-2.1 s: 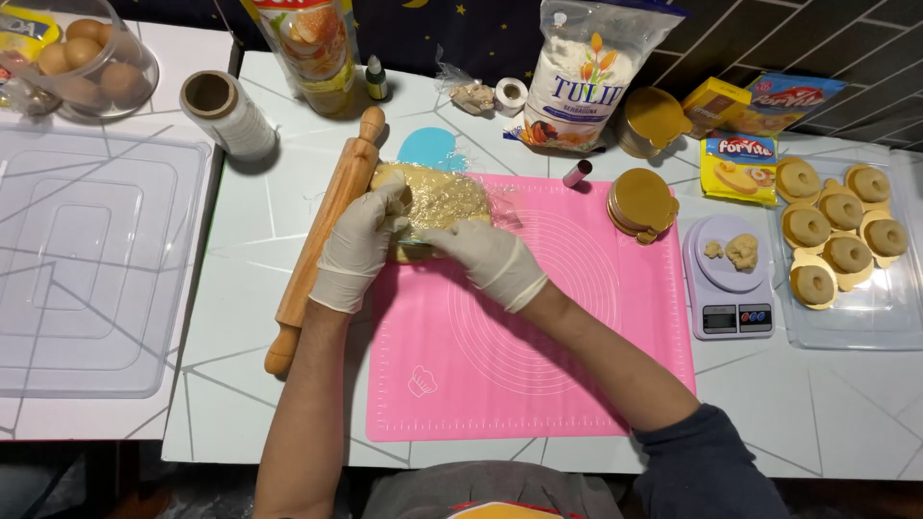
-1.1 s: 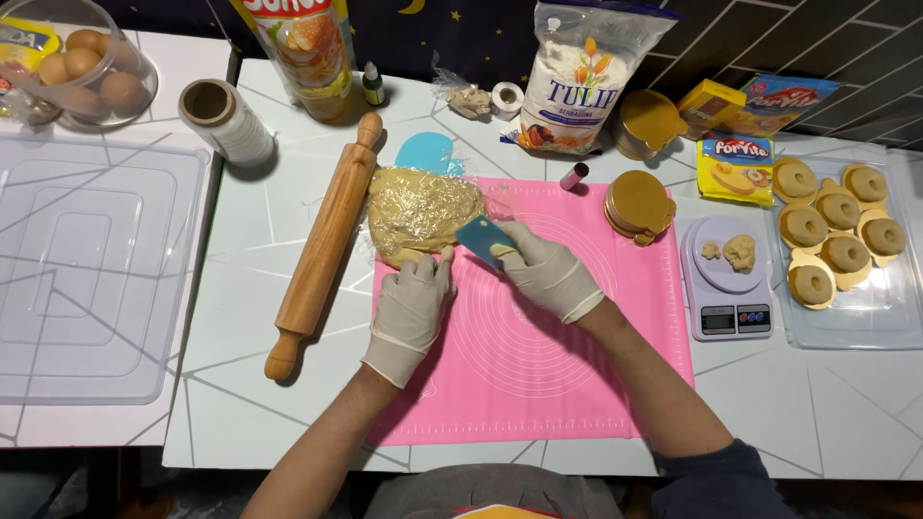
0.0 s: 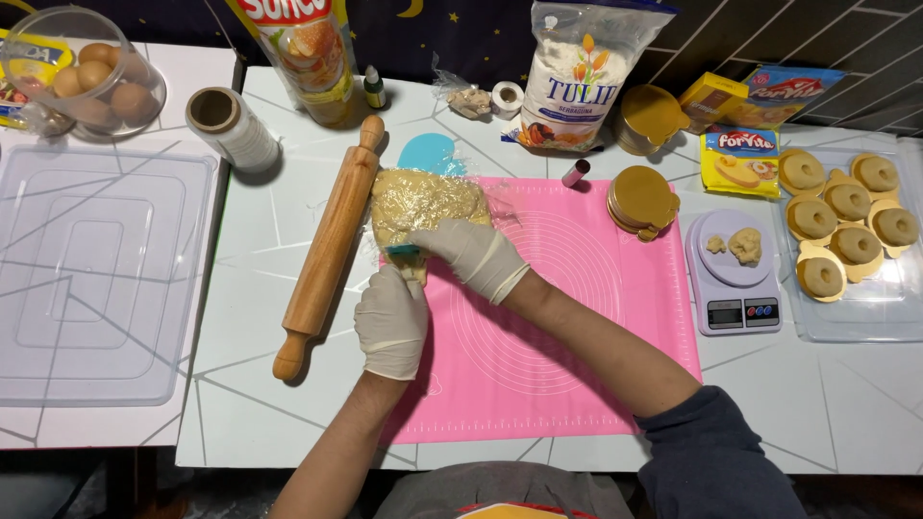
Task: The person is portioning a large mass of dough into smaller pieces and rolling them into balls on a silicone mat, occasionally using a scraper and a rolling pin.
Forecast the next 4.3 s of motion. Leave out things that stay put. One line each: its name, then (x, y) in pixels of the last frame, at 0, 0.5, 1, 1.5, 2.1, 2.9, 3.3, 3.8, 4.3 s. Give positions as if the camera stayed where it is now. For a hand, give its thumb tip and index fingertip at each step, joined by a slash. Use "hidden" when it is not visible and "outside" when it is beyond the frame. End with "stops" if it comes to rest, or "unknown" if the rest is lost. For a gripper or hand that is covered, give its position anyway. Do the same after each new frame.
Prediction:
blue rectangular dough scraper: (404, 252) (497, 246) (502, 242) (524, 308) (445, 236) (429, 245) (433, 256) (588, 227) (544, 216)
small irregular dough piece: (412, 272) (416, 261) (406, 265) (405, 267) (406, 265) (411, 268) (412, 291) (433, 282) (457, 273)
left hand: (411, 276)/(399, 291) (441, 259)/(401, 274) (441, 267)/(406, 280) (431, 263)/(401, 280) (415, 266)/(397, 282) (419, 262)/(400, 282) (419, 293)/(407, 308) (447, 278)/(432, 307) (467, 278)/(453, 253)
right hand: (415, 260)/(394, 237) (510, 238)/(494, 231) (509, 240)/(502, 224) (531, 308)/(527, 324) (445, 254)/(440, 223) (449, 264)/(427, 231) (447, 266)/(421, 237) (602, 240)/(609, 221) (544, 253)/(544, 229)

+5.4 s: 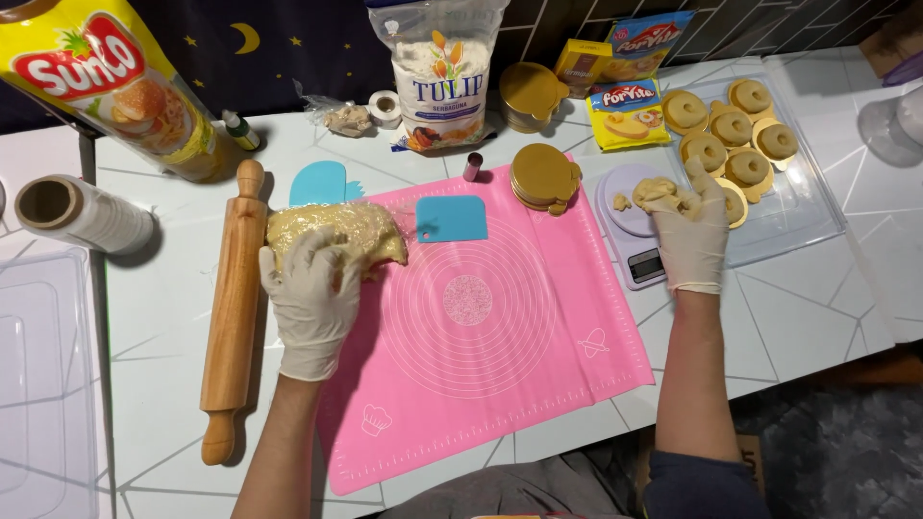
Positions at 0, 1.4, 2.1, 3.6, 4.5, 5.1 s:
small irregular dough piece: (660, 203) (627, 194) (609, 191) (433, 310) (552, 241) (626, 198)
clear plastic dough wrap: (336, 232) (339, 253) stops
left hand: (369, 254)/(342, 263) (372, 306)/(370, 306) (415, 334)/(413, 321) (436, 320)/(419, 301) (382, 287)/(371, 256) (381, 287)/(385, 287)
right hand: (645, 191)/(690, 152) (633, 178)/(643, 154) (590, 203)/(608, 163) (438, 302)/(441, 297) (608, 201)/(608, 181) (424, 347)/(416, 332)

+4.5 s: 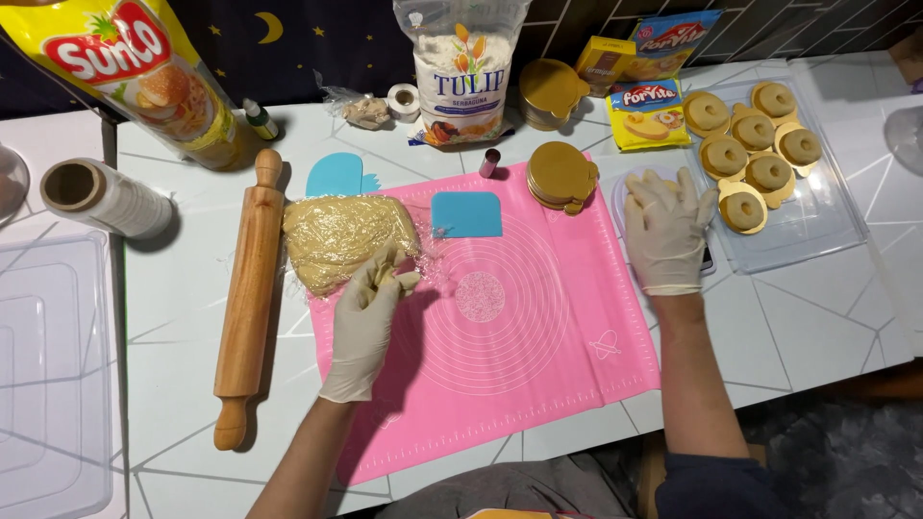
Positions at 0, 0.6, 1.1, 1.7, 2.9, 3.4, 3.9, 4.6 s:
small irregular dough piece: (575, 239) (652, 198) (652, 198) (642, 198) (490, 343) (645, 202) (653, 205) (653, 205)
left hand: (401, 278)/(390, 247) (400, 278)/(403, 279) (404, 275)/(384, 241) (405, 284)/(365, 252) (446, 307)/(439, 298) (411, 282)/(395, 276) (400, 273)/(390, 256) (397, 282)/(382, 283)
right hand: (629, 201)/(630, 181) (440, 340)/(432, 325) (475, 282)/(471, 266) (628, 195)/(640, 186) (480, 339)/(485, 347) (635, 201)/(650, 186) (496, 326)/(484, 318) (532, 272)/(533, 250)

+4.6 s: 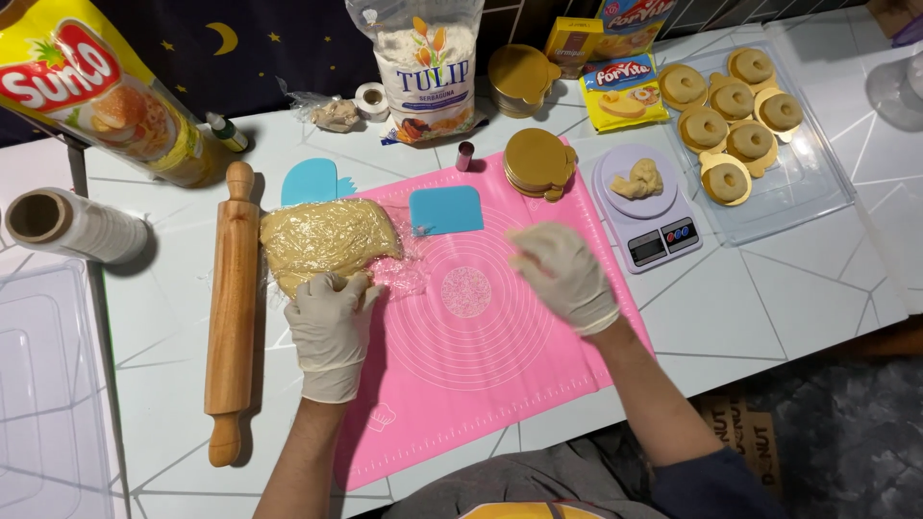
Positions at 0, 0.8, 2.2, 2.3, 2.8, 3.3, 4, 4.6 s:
small irregular dough piece: (626, 186) (455, 303) (545, 240) (598, 193) (638, 181) stops
left hand: (377, 284)/(361, 287) (450, 319)/(448, 296) (365, 277)/(362, 264) (364, 279)/(374, 267) (378, 287)/(357, 250) (396, 290)/(389, 274) (369, 278)/(370, 280) (367, 284)/(374, 259)
right hand: (512, 263)/(510, 241) (443, 309)/(444, 298) (535, 257)/(533, 231) (583, 203)/(594, 182) (559, 255)/(532, 249) (492, 332)/(464, 328) (536, 249)/(530, 212) (635, 187)/(637, 176)

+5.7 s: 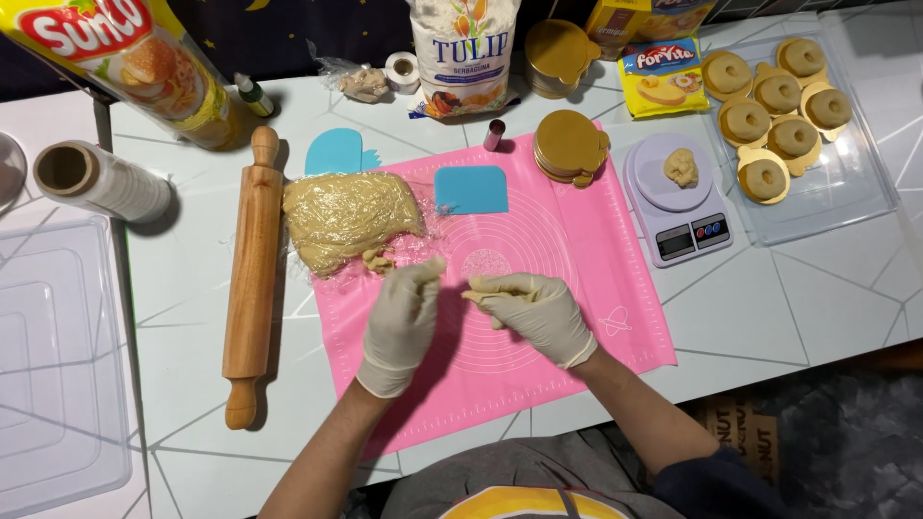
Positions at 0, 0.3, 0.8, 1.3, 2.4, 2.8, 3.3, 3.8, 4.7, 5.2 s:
small irregular dough piece: (477, 296) (536, 272) (491, 313) (667, 164) (655, 175) stops
left hand: (431, 276)/(438, 277) (441, 276)/(432, 276) (465, 299)/(456, 333) (419, 251)/(415, 274) (418, 267)/(416, 243) (467, 306)/(460, 276) (326, 254)/(332, 237) (391, 255)/(383, 243) (373, 250)/(373, 248) (405, 276)/(409, 260)
right hand: (484, 303)/(482, 283) (540, 267)/(531, 256) (494, 316)/(487, 311) (658, 176)/(661, 155) (489, 317)/(475, 295) (479, 291)/(474, 278) (369, 281)/(356, 250) (417, 247)/(419, 227) (397, 308)/(393, 273) (409, 280)/(400, 276)

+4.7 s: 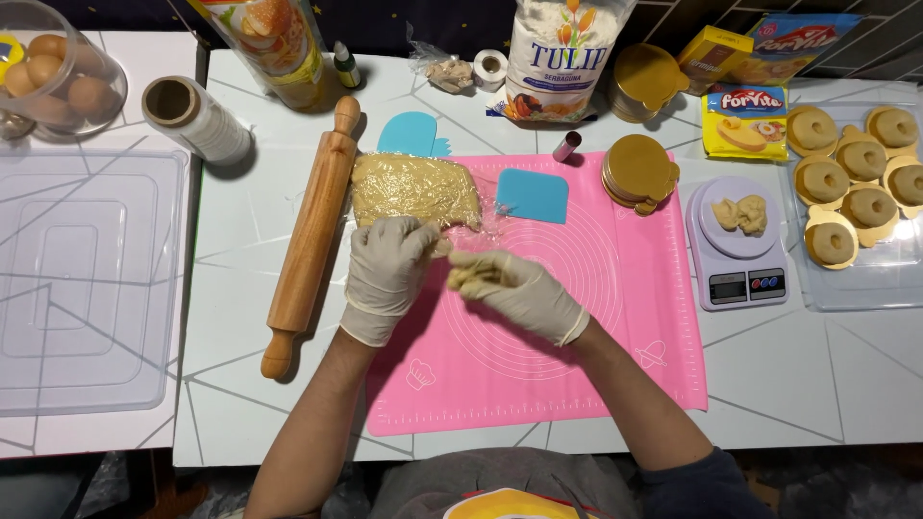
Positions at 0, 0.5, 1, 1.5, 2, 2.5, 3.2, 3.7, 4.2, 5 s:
small irregular dough piece: (727, 215) (727, 215) (733, 214) (750, 203) (534, 273) (530, 277) (525, 271) (522, 275) (519, 279) (522, 284)
small rounded dough lump: (751, 213) (751, 213) (762, 211) (773, 208) hidden hidden hidden hidden hidden hidden
left hand: (434, 233)/(436, 231) (462, 264)/(468, 249) (466, 258)/(458, 250) (434, 279)/(450, 289) (546, 272)/(544, 254) (541, 289)/(532, 264) (540, 292)/(524, 247) (539, 277)/(530, 248) (539, 288)/(507, 228) (545, 298)/(513, 240)
right hand: (453, 293)/(453, 259) (459, 270)/(451, 264) (699, 207)/(767, 176) (742, 195)/(769, 198) (526, 285)/(544, 236) (537, 293)/(538, 251) (515, 296)/(541, 245) (521, 297)/(533, 277) (519, 293)/(529, 259) (517, 291)/(523, 267)

